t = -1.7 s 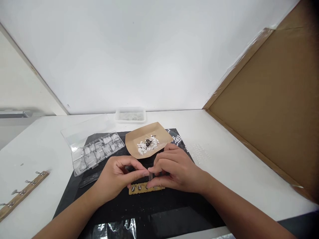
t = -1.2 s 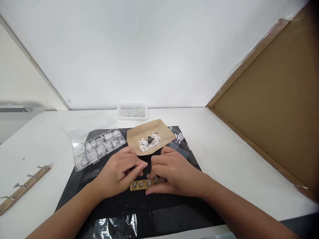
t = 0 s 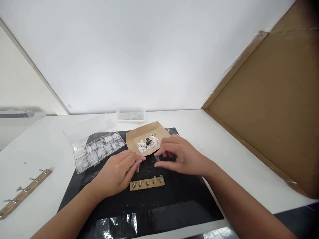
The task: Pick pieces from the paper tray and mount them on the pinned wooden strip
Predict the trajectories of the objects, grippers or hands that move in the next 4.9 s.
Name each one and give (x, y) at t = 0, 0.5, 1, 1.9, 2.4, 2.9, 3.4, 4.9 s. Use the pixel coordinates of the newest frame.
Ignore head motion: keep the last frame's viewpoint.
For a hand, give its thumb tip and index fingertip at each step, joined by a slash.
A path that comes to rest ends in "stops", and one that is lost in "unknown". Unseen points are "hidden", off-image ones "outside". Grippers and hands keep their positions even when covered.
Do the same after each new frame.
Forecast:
small metal nail-stand peg: (148, 183) (148, 183) (148, 182) (152, 169) (153, 170) (152, 167) (155, 171) (151, 174)
clear artificial nail tip: (157, 159) (168, 152) hidden hidden hidden hidden hidden hidden
left hand: (139, 165)/(145, 164) (149, 189)/(150, 182) (149, 182)/(148, 185) (148, 170)/(149, 170) (148, 171)/(152, 170) (148, 169)/(151, 170) (151, 171)/(153, 181) (149, 175)/(152, 176)
right hand: (156, 166)/(159, 159) (170, 157)/(165, 156) (156, 194)/(153, 178) (148, 179)/(150, 174) (154, 171)/(153, 174) (156, 164)/(158, 180) (158, 161)/(161, 179) (155, 170)/(160, 184)

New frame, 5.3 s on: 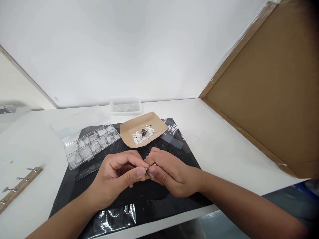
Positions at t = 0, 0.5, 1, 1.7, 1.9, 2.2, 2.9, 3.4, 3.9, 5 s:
small metal nail-stand peg: (148, 168) (146, 162) (145, 160) (145, 160) (145, 159) (145, 161) (145, 163) (149, 153) (148, 151) (153, 142)
left hand: (143, 169)/(148, 169) (141, 165)/(148, 163) (140, 163)/(145, 163) (142, 163)/(148, 162) (143, 164)/(148, 163) (141, 164)/(146, 169) (136, 157)/(136, 160) (120, 140)/(122, 150) (122, 139)/(120, 155) (137, 126)/(138, 129)
right hand: (151, 171)/(154, 179) (148, 163)/(152, 173) (147, 162)/(149, 170) (147, 157)/(153, 171) (147, 159)/(152, 170) (146, 162)/(152, 172) (147, 164)/(151, 172) (150, 154)/(152, 161) (149, 152)/(150, 158) (156, 145)/(149, 148)

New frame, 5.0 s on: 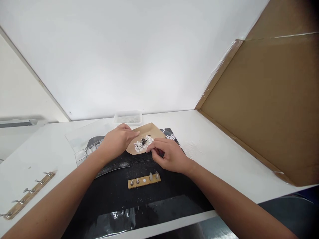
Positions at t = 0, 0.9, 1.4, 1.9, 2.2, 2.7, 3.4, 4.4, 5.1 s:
small metal nail-stand peg: (151, 149) (157, 151) (157, 150) (159, 149) (152, 156) (143, 180) stops
small metal nail-stand peg: (138, 181) (138, 181) (138, 181) (138, 181) (138, 181) (138, 181) (138, 181) (140, 169) (141, 167)
left hand: (138, 135)/(139, 138) (128, 163)/(136, 159) (131, 174)/(138, 168) (132, 177)/(138, 170) (134, 180)/(137, 171) (138, 197)/(135, 177) (139, 188)/(138, 179) (139, 171)/(141, 170) (139, 169)/(141, 169)
right hand: (154, 151)/(148, 154) (158, 152)/(159, 150) (157, 152)/(157, 150) (163, 152)/(157, 148) (155, 160)/(150, 156) (148, 182)/(139, 175) (149, 180)/(141, 173) (143, 187)/(142, 173) (144, 170)/(146, 174)

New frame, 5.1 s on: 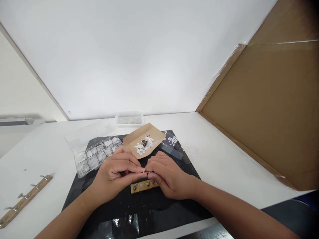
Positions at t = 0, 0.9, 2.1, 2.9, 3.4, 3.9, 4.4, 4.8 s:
small metal nail-stand peg: (147, 172) (147, 172) (145, 174) (147, 181) (147, 182) (147, 177) (147, 180) (147, 183)
left hand: (144, 174)/(146, 174) (143, 172)/(147, 174) (140, 175)/(143, 176) (145, 182)/(146, 182) (141, 185)/(141, 185) (143, 181)/(145, 177) (147, 182)/(145, 183) (143, 182)/(143, 189)
right hand: (149, 175)/(151, 179) (151, 167)/(158, 183) (148, 173)/(154, 181) (150, 175)/(155, 186) (150, 175)/(155, 187) (150, 170)/(155, 184) (150, 174)/(156, 184) (149, 177)/(155, 186)

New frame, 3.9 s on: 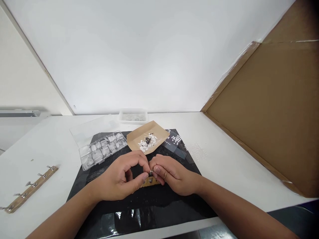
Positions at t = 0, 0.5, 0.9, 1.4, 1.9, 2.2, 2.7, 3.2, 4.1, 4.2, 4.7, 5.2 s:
left hand: (148, 176)/(149, 173) (151, 178)/(149, 179) (148, 178)/(147, 185) (145, 174)/(144, 178) (148, 169)/(147, 172) (146, 174)/(143, 177) (145, 173)/(145, 177) (145, 171)/(147, 175) (145, 169)/(145, 172) (147, 172)/(148, 171) (151, 174)/(151, 173) (148, 170)/(148, 173)
right hand: (154, 166)/(159, 180) (154, 171)/(160, 181) (153, 174)/(158, 182) (154, 169)/(160, 181) (153, 163)/(160, 178) (152, 167)/(159, 180) (153, 168)/(161, 181) (152, 167)/(161, 180) (155, 168)/(162, 182) stops

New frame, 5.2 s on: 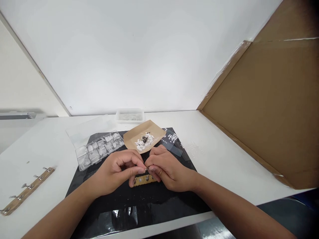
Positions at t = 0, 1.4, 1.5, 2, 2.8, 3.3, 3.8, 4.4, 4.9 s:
small metal nail-stand peg: (147, 169) (154, 149) (154, 149) (155, 145) (158, 137) (159, 135) (157, 142) (139, 175) (137, 181)
left hand: (143, 168)/(143, 171) (134, 156)/(136, 162) (134, 155)/(135, 163) (138, 157)/(138, 159) (134, 141)/(128, 150) (144, 135)/(143, 136) (126, 144)/(135, 134) (137, 189)/(135, 177) (138, 190)/(135, 179)
right hand: (150, 166)/(152, 175) (158, 145)/(153, 151) (158, 145)/(153, 151) (157, 143)/(154, 149) (159, 140)/(158, 140) (159, 136)/(157, 136) (156, 143)/(153, 140) (139, 178)/(141, 176) (138, 183)/(141, 181)

